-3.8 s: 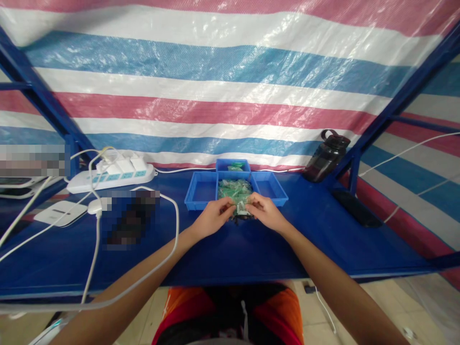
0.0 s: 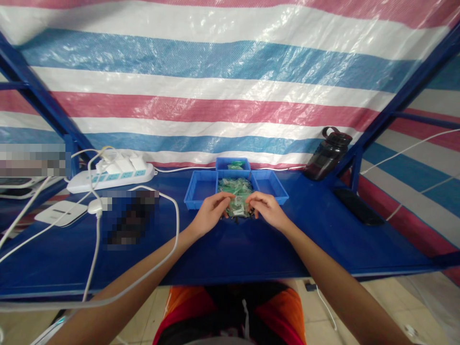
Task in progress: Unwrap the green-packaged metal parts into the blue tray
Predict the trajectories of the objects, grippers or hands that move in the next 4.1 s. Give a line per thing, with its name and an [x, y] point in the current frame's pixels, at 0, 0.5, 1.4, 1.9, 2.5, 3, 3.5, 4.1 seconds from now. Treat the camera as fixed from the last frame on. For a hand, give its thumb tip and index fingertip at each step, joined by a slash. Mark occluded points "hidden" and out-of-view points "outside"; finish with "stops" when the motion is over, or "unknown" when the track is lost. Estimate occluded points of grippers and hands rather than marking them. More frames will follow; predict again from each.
left hand: [232, 200]/[236, 199] [239, 209]/[236, 202] [235, 205]/[238, 204] [235, 204]/[235, 206] [237, 206]/[233, 201] [241, 215]/[246, 207] [237, 205]/[235, 207] [236, 203]/[232, 192]
right hand: [250, 202]/[246, 204] [242, 210]/[243, 209] [244, 204]/[242, 203] [245, 203]/[245, 203] [244, 206]/[244, 204] [243, 209]/[241, 208] [243, 206]/[250, 206] [248, 203]/[244, 202]

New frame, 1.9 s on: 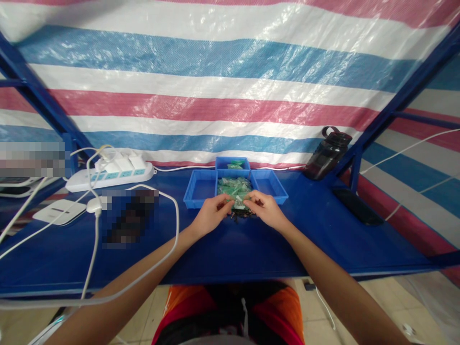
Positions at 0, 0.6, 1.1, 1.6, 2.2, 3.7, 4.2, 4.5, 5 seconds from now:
clear green plastic packet: [239, 202] [238, 202] [244, 205] [238, 204] [239, 202] [239, 199] [241, 201] [240, 201] [237, 171]
left hand: [234, 203]/[235, 206] [237, 206]/[232, 200] [241, 214]/[245, 206] [237, 204]/[235, 206] [235, 202]/[232, 192] [233, 200]/[232, 199] [240, 210]/[243, 208] [236, 204]/[236, 197] [232, 207]/[231, 213]
right hand: [244, 203]/[245, 202] [243, 205]/[243, 204] [242, 208]/[241, 208] [243, 205]/[249, 206] [248, 202]/[243, 201] [248, 202]/[244, 203] [241, 207]/[238, 209] [242, 206]/[240, 206] [243, 172]/[245, 175]

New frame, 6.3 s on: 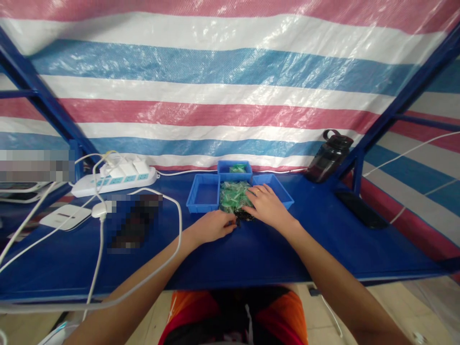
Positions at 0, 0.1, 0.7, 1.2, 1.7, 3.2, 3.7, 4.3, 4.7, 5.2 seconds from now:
clear green plastic packet: hidden hidden [241, 196] [239, 199] [237, 201] [241, 202] [241, 203] [241, 226] [239, 223] [243, 222]
left hand: [235, 227]/[232, 229] [235, 227]/[233, 229] [236, 223]/[236, 227] [238, 210]/[232, 216] [237, 211]/[235, 195] [235, 205]/[235, 197] [234, 203]/[236, 206] [239, 232]/[238, 223] [237, 229]/[236, 226] [242, 225]/[244, 224]
right hand: [244, 205]/[245, 194] [244, 208]/[245, 196] [247, 197]/[246, 194] [242, 208]/[239, 188] [241, 210]/[236, 196] [246, 207]/[248, 210] [251, 203]/[245, 203] [244, 230]/[252, 225] [245, 227]/[253, 228] [241, 230]/[246, 228]

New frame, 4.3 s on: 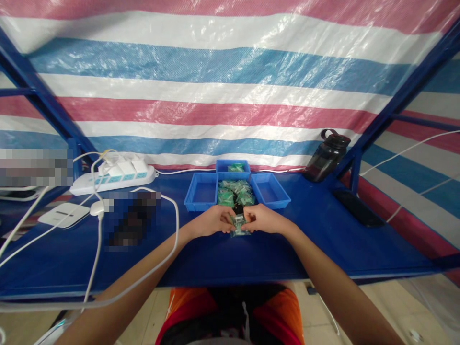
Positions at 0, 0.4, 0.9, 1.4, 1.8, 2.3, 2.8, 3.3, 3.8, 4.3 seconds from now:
clear green plastic packet: [239, 224] [237, 221] [241, 220] [240, 211] [239, 212] [239, 210] [238, 210] [239, 211] [239, 211] [238, 214]
left hand: [237, 231]/[236, 222] [235, 227]/[234, 224] [240, 224]/[242, 223] [235, 208]/[233, 206] [236, 210]/[230, 218] [235, 207]/[225, 223] [237, 212]/[232, 216] [235, 213]/[237, 215] [234, 213]/[237, 212] [236, 214]/[241, 212]
right hand: [242, 229]/[250, 223] [243, 226]/[251, 226] [239, 229]/[245, 226] [241, 215]/[245, 221] [239, 215]/[249, 217] [242, 211]/[248, 214] [242, 213]/[244, 211] [241, 214]/[241, 213] [243, 217]/[246, 214] [237, 221]/[243, 219]

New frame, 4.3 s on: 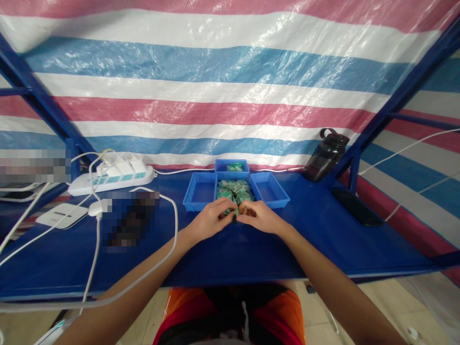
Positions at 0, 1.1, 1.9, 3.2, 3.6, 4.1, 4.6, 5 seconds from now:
left hand: [234, 214]/[240, 211] [235, 211]/[233, 199] [229, 210]/[236, 210] [234, 208]/[234, 207] [232, 209]/[236, 192] [233, 212]/[238, 205] [234, 219]/[240, 205] [233, 209]/[227, 220]
right hand: [236, 220]/[242, 218] [241, 215]/[246, 224] [244, 205]/[245, 199] [243, 209]/[251, 219] [243, 209]/[249, 217] [242, 209]/[249, 217] [243, 205]/[246, 219] [245, 212]/[246, 209]

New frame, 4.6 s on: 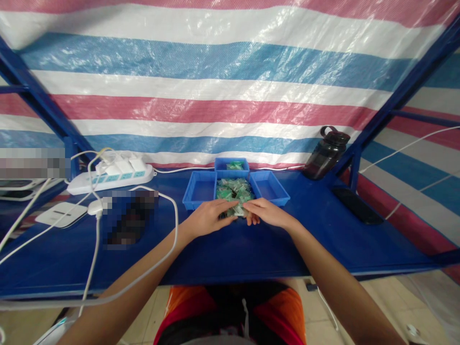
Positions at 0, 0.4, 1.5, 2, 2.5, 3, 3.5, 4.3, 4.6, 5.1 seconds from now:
clear green plastic packet: [239, 210] [238, 207] [240, 213] [240, 204] [238, 201] [244, 155] hidden hidden hidden hidden
green-wrapped metal part: hidden hidden hidden hidden hidden hidden hidden [242, 195] [239, 203] [235, 212]
left hand: [234, 218]/[239, 204] [233, 208]/[226, 219] [238, 214]/[232, 222] [235, 205]/[234, 215] [231, 202]/[235, 203] [226, 208]/[228, 207] [229, 216]/[226, 219] [234, 220]/[234, 224] [235, 214]/[238, 199] [232, 218]/[237, 210]
right hand: [243, 204]/[246, 218] [245, 211]/[245, 208] [241, 220]/[239, 223] [241, 212]/[246, 216] [252, 207]/[243, 201] [252, 168]/[245, 163] [239, 182]/[236, 178] [247, 196]/[248, 198] [248, 206]/[248, 207] [244, 214]/[240, 214]

